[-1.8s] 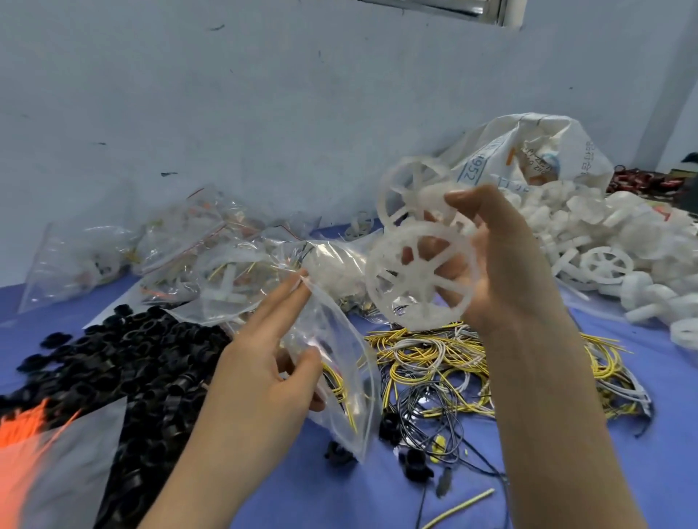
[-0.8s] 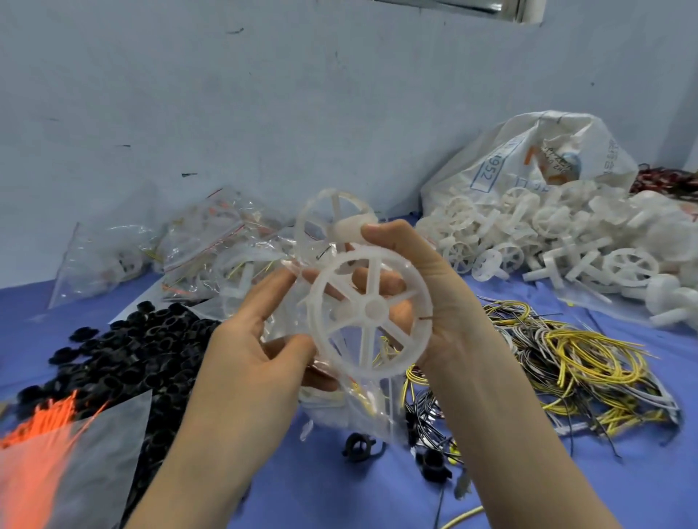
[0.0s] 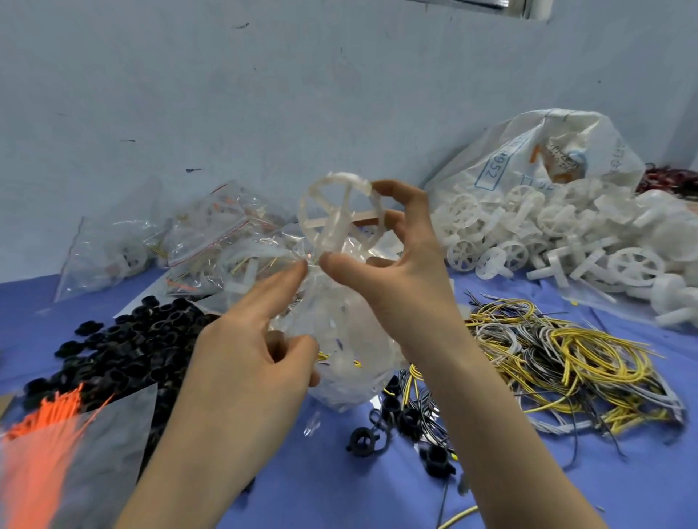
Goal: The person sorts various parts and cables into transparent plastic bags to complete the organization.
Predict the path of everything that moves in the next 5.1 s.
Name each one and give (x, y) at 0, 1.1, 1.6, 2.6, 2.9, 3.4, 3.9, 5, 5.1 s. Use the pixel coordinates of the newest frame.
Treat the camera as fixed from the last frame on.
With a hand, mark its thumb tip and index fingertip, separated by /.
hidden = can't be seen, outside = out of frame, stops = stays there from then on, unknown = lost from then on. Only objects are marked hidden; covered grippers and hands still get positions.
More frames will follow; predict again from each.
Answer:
clear zip bag with white seal: (340, 344) (355, 344) (334, 329) (332, 369) (333, 370) (355, 391) stops
white plastic spoked wheel: (354, 349) (365, 372) (352, 362) (343, 429) (342, 430) (346, 439) stops
white plastic spoked wheel: (340, 216) (364, 326) (342, 344) (324, 400) (323, 401) (335, 410) stops
left hand: (305, 333)/(328, 246) (306, 339)/(335, 266) (289, 322)/(283, 239) (267, 328)/(237, 254) (249, 322)/(239, 249) (331, 320)/(333, 263) (340, 329)/(345, 274) (334, 312)/(323, 321) (344, 316)/(325, 324)
right hand: (322, 256)/(369, 188) (380, 293)/(343, 299) (326, 284)/(328, 291) (410, 267)/(412, 238) (418, 270)/(416, 242) (330, 332)/(333, 310) (330, 331)/(337, 326) (332, 318)/(336, 318) (330, 322)/(332, 320)

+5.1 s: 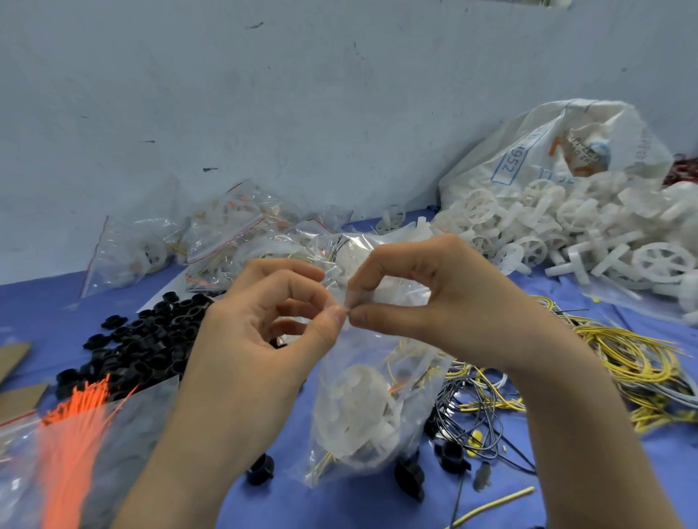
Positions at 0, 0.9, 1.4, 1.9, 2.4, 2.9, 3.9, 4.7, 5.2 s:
white plastic spoked wheel: (353, 404) (354, 404) (355, 405) (358, 404) (355, 407) (351, 411) (346, 419) (343, 421) (340, 421)
left hand: (360, 310)/(341, 318) (348, 314)/(348, 317) (359, 317)/(357, 318) (357, 315)/(359, 320) (352, 320)/(352, 317) (344, 318)/(341, 331) (365, 325)/(354, 340) (359, 324)/(354, 339) (354, 323)/(349, 341)
right hand: (345, 316)/(348, 314) (362, 318)/(365, 316) (359, 312)/(357, 318) (356, 309)/(357, 313) (365, 317)/(361, 320) (360, 327)/(356, 330) (362, 333)/(357, 334) (376, 331)/(376, 330) (391, 325)/(391, 329)

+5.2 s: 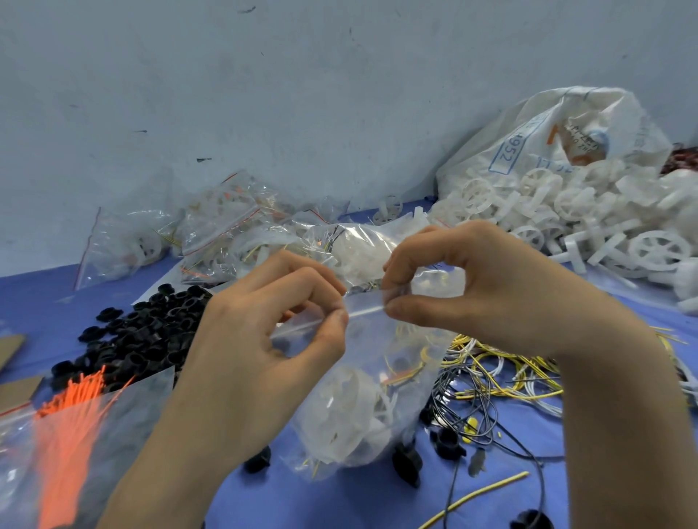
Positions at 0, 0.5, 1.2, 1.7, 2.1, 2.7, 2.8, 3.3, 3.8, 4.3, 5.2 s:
clear zip bag with white seal: (360, 373) (355, 375) (349, 366) (350, 360) (350, 355) (362, 335) (364, 335) (354, 319) (400, 271) (331, 220) (288, 249)
white plastic spoked wheel: (352, 425) (350, 426) (346, 427) (350, 423) (350, 418) (360, 385) (362, 379) hidden hidden hidden hidden
white plastic spoked wheel: (333, 407) (328, 408) (331, 405) (331, 399) (330, 394) (342, 363) (345, 361) hidden hidden hidden hidden
clear zip bag with red seal: (100, 442) (100, 442) (100, 442) (100, 442) (100, 442) (100, 442) (100, 442) (100, 442) (100, 442) (50, 501) (250, 399)
left hand: (346, 309)/(342, 327) (350, 314)/(346, 327) (324, 305)/(310, 329) (290, 300)/(280, 323) (270, 296)/(259, 313) (354, 371)/(333, 319) (371, 409)/(353, 333) (317, 336)/(323, 331) (250, 317)/(230, 285) (197, 395)/(184, 361) (236, 289)/(241, 249)
right hand: (385, 311)/(385, 315) (350, 317)/(353, 316) (390, 289)/(397, 288) (430, 275)/(436, 272) (444, 270)/(440, 263) (416, 235)/(414, 248) (411, 238)/(401, 258) (384, 280)/(348, 300) (404, 250)/(389, 263) (330, 210)/(345, 225) (324, 304)/(287, 308)

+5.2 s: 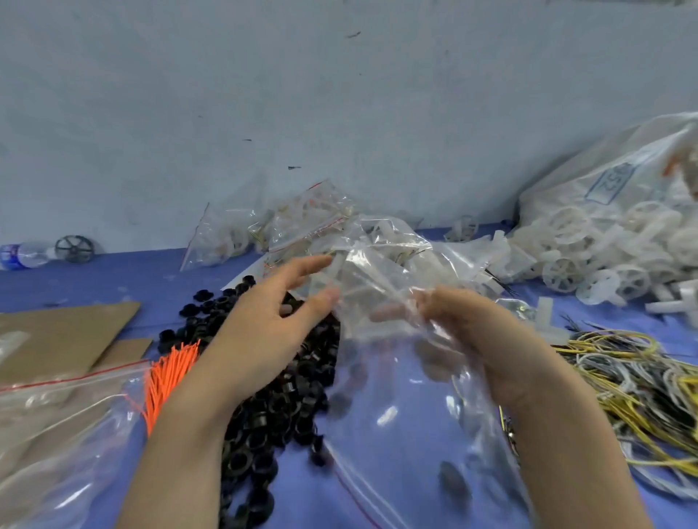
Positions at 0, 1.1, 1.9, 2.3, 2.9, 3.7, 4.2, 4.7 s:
clear zip bag with red seal: (414, 393) (404, 404) (423, 375) (313, 217) (334, 302) (404, 310) (448, 325) (462, 342)
black plastic ring cap: (424, 347) (424, 347) (424, 347) (424, 347) (399, 322) (353, 308) (377, 316) (397, 338)
left hand: (340, 290)/(344, 255) (341, 307)/(338, 277) (387, 325)/(384, 340) (243, 233)/(250, 217) (289, 317)/(314, 260) (303, 307)/(344, 250) (320, 310)/(370, 256) (344, 327)/(396, 269)
right hand: (410, 317)/(375, 316) (410, 277)/(430, 277) (432, 287)/(435, 211) (405, 275)/(405, 268) (399, 320)/(406, 308) (513, 334)/(514, 352) (531, 340)/(527, 343) (577, 289)/(580, 275)

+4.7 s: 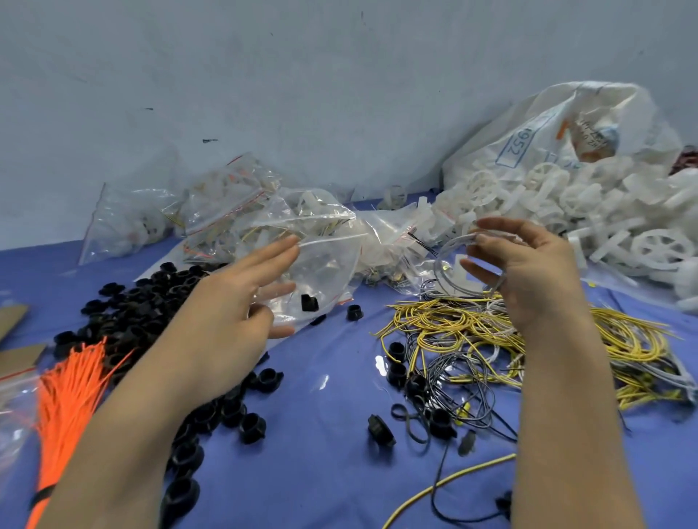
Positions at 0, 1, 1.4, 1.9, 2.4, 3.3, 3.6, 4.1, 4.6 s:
clear zip bag with red seal: (305, 278) (285, 285) (284, 289) (303, 312) (271, 349) (272, 344) (301, 339) (338, 338) (358, 317)
black plastic ring cap: (310, 303) (291, 323) (291, 331) (289, 355) hidden hidden hidden hidden hidden
coiled gray cable: (471, 265) (474, 321) (456, 281) (463, 310) (384, 334) (358, 302) (355, 308) (367, 307) (353, 309)
left hand: (256, 300)/(304, 233) (236, 292)/(285, 237) (246, 287)/(276, 216) (292, 306)/(332, 268) (403, 292)/(414, 228) (319, 274)/(330, 273) (320, 278)/(331, 280) (329, 277)/(341, 278) (310, 283)/(333, 280)
right hand: (476, 240)/(477, 225) (475, 324)/(470, 313) (483, 290)/(477, 293) (455, 317)/(450, 312) (380, 311)/(363, 308) (381, 324)/(348, 330) (393, 318)/(393, 354) (365, 332)/(322, 339) (441, 304)/(415, 300)

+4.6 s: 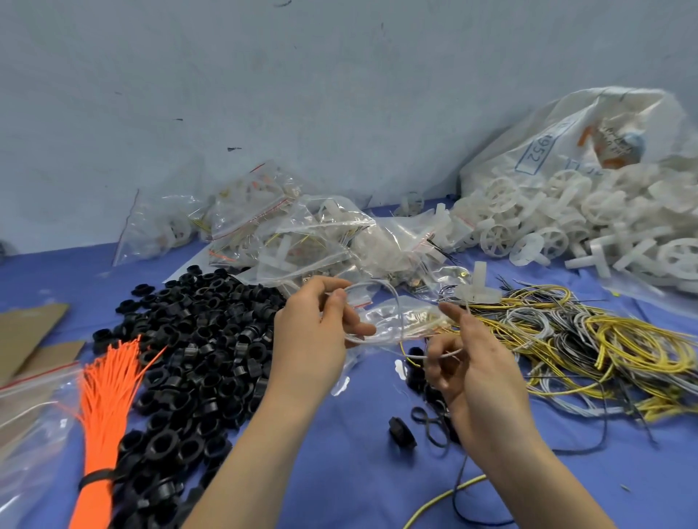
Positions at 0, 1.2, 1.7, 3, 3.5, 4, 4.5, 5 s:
clear zip bag with red seal: (382, 322) (358, 352) (374, 402) (397, 418) stops
coiled gray cable: (376, 314) (396, 360) (413, 353) (406, 420) hidden hidden hidden hidden
coiled yellow cable: (643, 346) (643, 346) (643, 346) (643, 346) (643, 346) (655, 347) (629, 339) (636, 356)
left hand: (335, 288)/(358, 286) (401, 318)/(397, 318) (406, 307)/(401, 325) (409, 399)/(408, 396) (402, 339)/(422, 328) (374, 313)/(405, 320) (379, 323)/(412, 331) (380, 333)/(416, 342)
right hand: (462, 311)/(437, 306) (408, 334)/(393, 356) (432, 349)/(420, 341) (418, 392)/(385, 341) outside/(647, 226) (641, 311)/(638, 309) (626, 313)/(629, 312) (613, 326)/(611, 315)

